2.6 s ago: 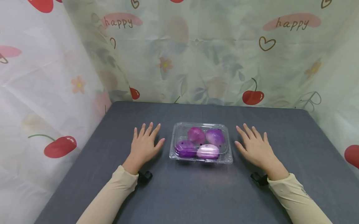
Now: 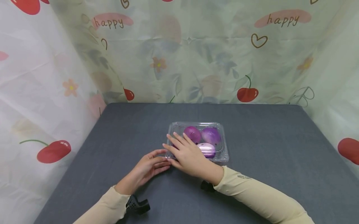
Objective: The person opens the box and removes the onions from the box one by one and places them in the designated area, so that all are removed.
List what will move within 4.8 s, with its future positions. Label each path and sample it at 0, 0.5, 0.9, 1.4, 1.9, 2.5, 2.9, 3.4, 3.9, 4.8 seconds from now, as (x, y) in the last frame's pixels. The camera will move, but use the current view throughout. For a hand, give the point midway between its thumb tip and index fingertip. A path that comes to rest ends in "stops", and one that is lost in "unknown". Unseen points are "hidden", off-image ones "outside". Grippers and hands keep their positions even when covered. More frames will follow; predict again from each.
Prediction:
right hand: (167, 151) (167, 152) (167, 152) (166, 151) (167, 150) (167, 149) (168, 148) (169, 148) (192, 149) (208, 149)

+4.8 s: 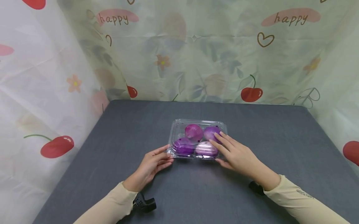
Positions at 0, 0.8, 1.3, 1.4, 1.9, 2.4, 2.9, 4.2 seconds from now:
right hand: (211, 149) (213, 148) (212, 146) (211, 145) (210, 144) (210, 148) (207, 145) (211, 136)

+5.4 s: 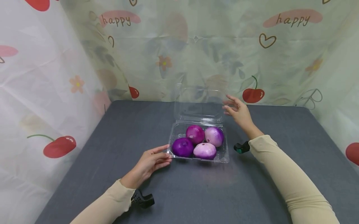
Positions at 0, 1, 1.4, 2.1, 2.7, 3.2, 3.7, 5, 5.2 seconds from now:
round purple onion with pale base: (214, 136) (214, 136) (214, 136) (214, 136) (214, 136) (214, 136) (214, 136) (222, 122) (227, 117)
right hand: (224, 101) (219, 117) (218, 116) (228, 101) (219, 122) (215, 130) (213, 134) (221, 120) (227, 115)

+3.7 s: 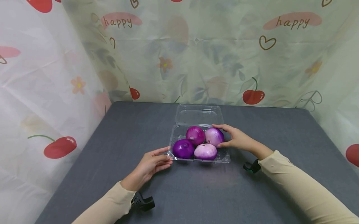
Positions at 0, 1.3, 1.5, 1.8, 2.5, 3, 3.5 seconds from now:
round purple onion with pale base: (215, 137) (222, 123) (227, 118) (237, 112) (246, 118) (246, 122) (243, 125)
right hand: (214, 135) (222, 122) (227, 116) (236, 110) (243, 116) (240, 119) (238, 122)

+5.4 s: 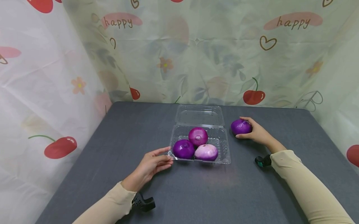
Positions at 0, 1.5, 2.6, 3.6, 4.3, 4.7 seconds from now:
flat purple onion with pale base: (206, 152) (206, 152) (206, 152) (206, 152) (206, 153) (211, 147)
right hand: (235, 126) (235, 126) (239, 108) (203, 146) (201, 152) (206, 146)

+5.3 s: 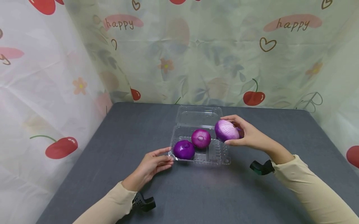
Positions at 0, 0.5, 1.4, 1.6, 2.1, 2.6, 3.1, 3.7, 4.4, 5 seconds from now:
flat purple onion with pale base: (227, 131) (238, 122) (258, 118) (262, 119) (269, 122) (267, 126) (265, 129) (261, 130) stops
right hand: (222, 130) (235, 118) (254, 116) (257, 117) (264, 119) (262, 124) (261, 127) (258, 129) unknown

